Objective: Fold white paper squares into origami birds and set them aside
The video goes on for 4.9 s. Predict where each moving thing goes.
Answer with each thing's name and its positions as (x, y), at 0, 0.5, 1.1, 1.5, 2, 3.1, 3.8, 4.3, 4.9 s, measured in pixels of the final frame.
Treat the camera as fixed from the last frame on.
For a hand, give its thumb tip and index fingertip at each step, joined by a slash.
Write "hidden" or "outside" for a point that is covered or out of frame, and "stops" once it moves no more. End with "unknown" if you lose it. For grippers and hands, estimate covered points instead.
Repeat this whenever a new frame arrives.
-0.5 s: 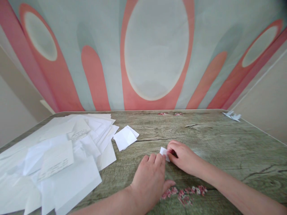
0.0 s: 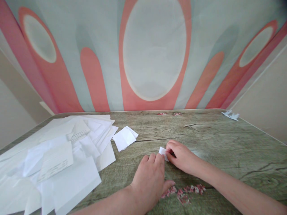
left hand: (174, 183)/(164, 157) (174, 183)/(164, 160) (173, 182)/(163, 158) (171, 181)/(161, 163) (169, 180)/(160, 161) (170, 179)/(163, 169) (157, 157)/(161, 155) (160, 156)/(162, 157) (162, 158)/(163, 159)
right hand: (168, 153)/(170, 156) (169, 153)/(168, 152) (174, 163)/(166, 158) (177, 166)/(171, 163) (172, 164)/(163, 155) (172, 159)/(167, 155) (169, 156)/(162, 156) (168, 155)/(165, 156) (166, 156)/(164, 158)

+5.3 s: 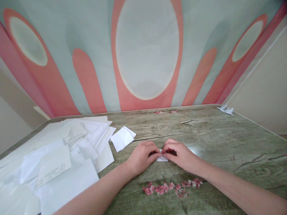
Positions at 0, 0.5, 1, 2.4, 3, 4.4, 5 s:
left hand: (160, 155)/(161, 157) (161, 154)/(161, 155) (160, 154)/(160, 156) (158, 158)/(160, 155) (162, 167)/(161, 155) (166, 178)/(162, 153) (163, 177)/(159, 153)
right hand: (164, 154)/(163, 156) (170, 155)/(164, 158) (179, 164)/(162, 159) (181, 165)/(163, 160) (179, 166)/(164, 160) (176, 162)/(161, 157) (174, 165)/(162, 158)

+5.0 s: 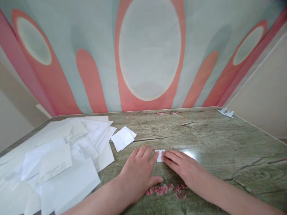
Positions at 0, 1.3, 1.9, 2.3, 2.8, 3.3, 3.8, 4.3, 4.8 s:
small folded white paper: (160, 155) (161, 155) (162, 155) (164, 158) stops
left hand: (163, 178)/(160, 153) (160, 155)/(158, 150) (160, 158)/(158, 154) (164, 159)/(166, 161) (164, 164)/(164, 166) (165, 167)/(162, 169) (162, 161)/(164, 164) stops
right hand: (174, 167)/(162, 159) (177, 165)/(164, 161) (174, 162)/(171, 156) (171, 161)/(171, 162) (172, 163)/(171, 166) (171, 165)/(168, 166) (170, 161)/(170, 165) (171, 161)/(170, 164) (179, 165)/(167, 161)

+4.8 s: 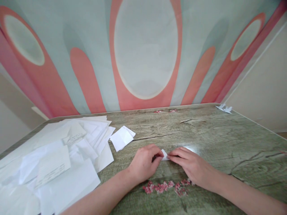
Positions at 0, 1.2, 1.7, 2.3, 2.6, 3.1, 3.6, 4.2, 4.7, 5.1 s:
left hand: (161, 158)/(164, 161) (160, 159)/(162, 162) (161, 159)/(162, 162) (161, 159)/(161, 162) (160, 160)/(160, 162) (160, 160)/(159, 162) (160, 160)/(159, 163) (160, 159)/(159, 163) (159, 160)/(159, 163) (160, 170)/(164, 162)
right hand: (178, 162)/(166, 159) (166, 158)/(167, 157) (169, 158)/(167, 158) (174, 167)/(163, 162) (174, 167)/(163, 161) (177, 168)/(165, 162) (176, 168)/(165, 163) stops

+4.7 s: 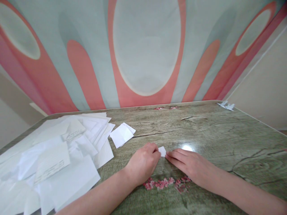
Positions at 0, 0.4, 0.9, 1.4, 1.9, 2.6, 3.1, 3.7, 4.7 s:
left hand: (159, 157)/(159, 160) (160, 167)/(164, 159) (160, 172)/(165, 157) (161, 171)/(166, 156) (162, 172)/(166, 157) (162, 173)/(164, 157) (158, 164)/(160, 156) (157, 156)/(157, 154) (158, 156)/(161, 151)
right hand: (176, 165)/(165, 159) (174, 164)/(166, 160) (174, 164)/(166, 160) (174, 164)/(166, 160) (175, 165)/(165, 159) (177, 162)/(165, 158) (178, 162)/(164, 159) (179, 160)/(164, 158) (177, 159)/(163, 154)

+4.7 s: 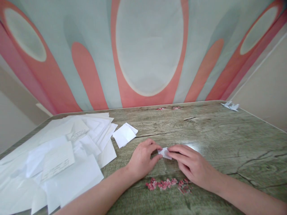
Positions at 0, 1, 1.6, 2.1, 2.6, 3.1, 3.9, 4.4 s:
left hand: (161, 156)/(163, 151) (165, 162)/(166, 158) (164, 162)/(166, 158) (168, 167)/(167, 159) (160, 164)/(170, 158) (159, 162)/(168, 159) (163, 159)/(161, 160) (163, 158)/(161, 157)
right hand: (180, 159)/(166, 155) (174, 163)/(169, 163) (171, 160)/(170, 162) (169, 158)/(172, 161) (170, 158)/(172, 161) (170, 157)/(173, 160) (170, 155)/(172, 158) (170, 155)/(172, 158)

